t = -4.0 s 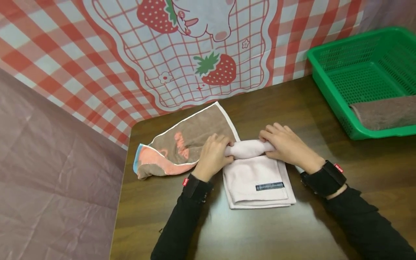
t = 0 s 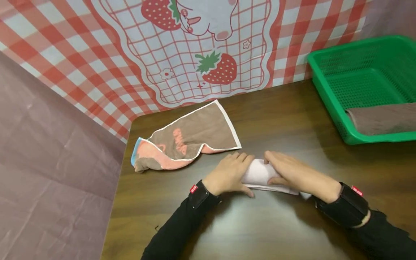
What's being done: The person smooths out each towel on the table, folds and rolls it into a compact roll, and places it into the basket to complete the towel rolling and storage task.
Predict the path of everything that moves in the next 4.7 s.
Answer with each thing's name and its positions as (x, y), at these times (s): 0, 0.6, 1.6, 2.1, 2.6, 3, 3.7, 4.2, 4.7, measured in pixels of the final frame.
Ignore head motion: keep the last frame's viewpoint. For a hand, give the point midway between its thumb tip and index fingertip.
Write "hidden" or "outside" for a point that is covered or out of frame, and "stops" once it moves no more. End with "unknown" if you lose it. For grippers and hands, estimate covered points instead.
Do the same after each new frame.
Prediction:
pale pink towel: (259, 173) (269, 178) (385, 132) outside (411, 120) (401, 119) (396, 126) (376, 124) (376, 124)
rolled brown towel: (384, 118) (384, 118) hidden hidden hidden (377, 104) (373, 97) (379, 95) (379, 95)
left hand: (256, 175) (262, 176) (367, 133) (405, 132) (392, 126) (387, 122) (381, 125) (343, 110) (268, 132)
right hand: (270, 174) (278, 179) (391, 134) outside unknown

